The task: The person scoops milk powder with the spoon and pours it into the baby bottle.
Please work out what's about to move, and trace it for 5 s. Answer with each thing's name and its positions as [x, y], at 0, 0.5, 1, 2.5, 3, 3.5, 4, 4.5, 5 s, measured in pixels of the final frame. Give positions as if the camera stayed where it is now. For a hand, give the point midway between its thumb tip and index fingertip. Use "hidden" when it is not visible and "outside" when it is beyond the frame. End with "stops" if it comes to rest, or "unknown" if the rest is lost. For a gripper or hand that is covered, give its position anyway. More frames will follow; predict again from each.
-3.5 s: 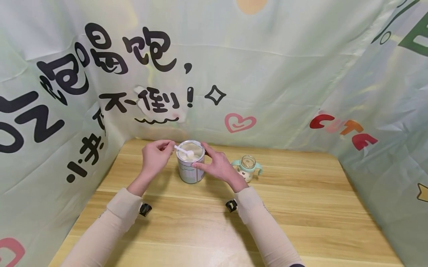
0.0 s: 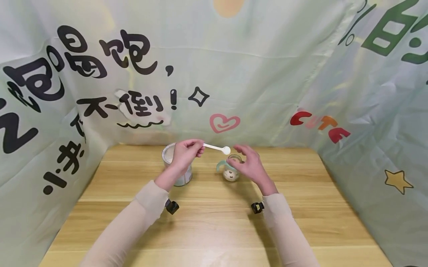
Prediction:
white plastic measuring spoon: [217, 148] [224, 152] [225, 153] [228, 157] [228, 157] [227, 157] [226, 154] [218, 148] [204, 143]
left hand: [207, 143] [215, 146] [217, 148] [219, 156] [218, 158] [219, 158] [217, 153] [208, 143] [193, 138]
right hand: [234, 155] [236, 159] [236, 162] [237, 162] [236, 163] [236, 163] [236, 161] [232, 157] [224, 155]

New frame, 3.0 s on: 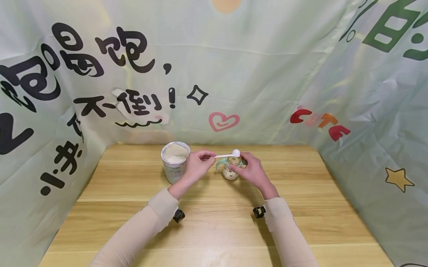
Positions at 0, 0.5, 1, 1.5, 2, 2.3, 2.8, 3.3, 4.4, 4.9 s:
white plastic measuring spoon: [227, 156] [227, 156] [226, 152] [217, 147] [203, 142] [194, 141] [180, 142] [170, 145] [167, 150] [170, 152]
left hand: [218, 157] [218, 157] [217, 152] [207, 142] [192, 137] [182, 137] [167, 138] [158, 142] [159, 144] [169, 150]
right hand: [235, 162] [235, 161] [236, 160] [232, 156] [223, 153] [217, 153] [203, 153] [193, 155] [184, 154] [184, 154]

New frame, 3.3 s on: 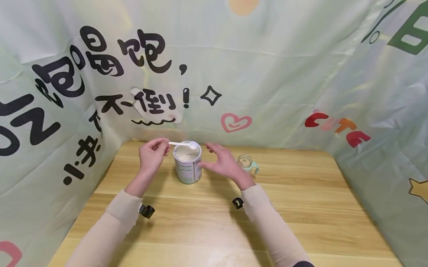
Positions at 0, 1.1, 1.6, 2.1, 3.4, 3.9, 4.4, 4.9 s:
white plastic measuring spoon: [183, 144] [179, 149] [182, 150] hidden [179, 153] [179, 152] [178, 148] [181, 145]
left hand: [171, 140] [172, 143] [181, 149] [181, 153] [176, 146] [169, 144] [166, 143] [169, 140]

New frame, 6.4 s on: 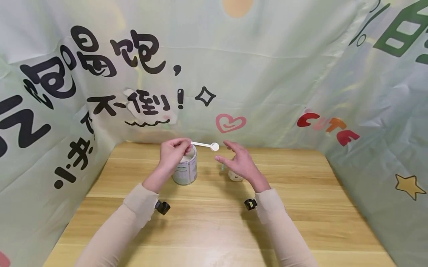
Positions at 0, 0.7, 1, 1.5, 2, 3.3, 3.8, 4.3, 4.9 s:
white plastic measuring spoon: [205, 145] [216, 147] [221, 149] [227, 150] [231, 153] stops
left hand: [194, 141] [206, 143] [211, 145] [218, 147] [223, 150] [224, 155] stops
right hand: [223, 150] [233, 151] [237, 153] [241, 158] [242, 160] stops

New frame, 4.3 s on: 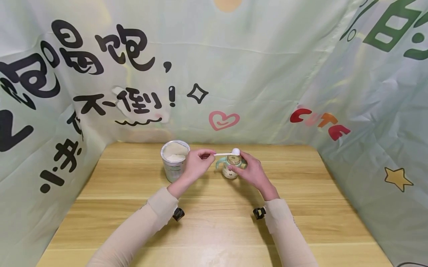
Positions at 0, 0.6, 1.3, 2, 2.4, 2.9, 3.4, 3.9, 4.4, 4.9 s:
white plastic measuring spoon: [227, 154] [227, 154] [226, 153] [224, 152] [222, 150] [213, 146] [200, 142] [188, 141] [176, 142] [168, 146]
left hand: [218, 155] [217, 154] [216, 150] [213, 149] [212, 147] [202, 144] [188, 140] [175, 139] [164, 141] [156, 145]
right hand: [236, 160] [236, 159] [236, 159] [236, 159] [235, 158] [231, 154] [225, 151] [214, 150] [203, 152] [194, 153]

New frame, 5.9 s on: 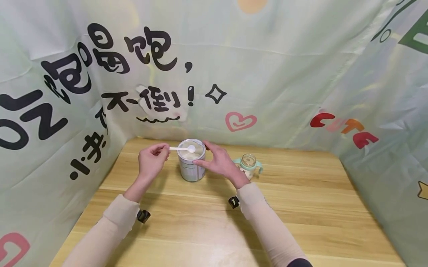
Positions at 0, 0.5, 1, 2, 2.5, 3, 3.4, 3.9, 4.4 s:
left hand: [171, 146] [176, 144] [182, 150] [186, 153] [183, 145] [176, 142] [174, 143] stops

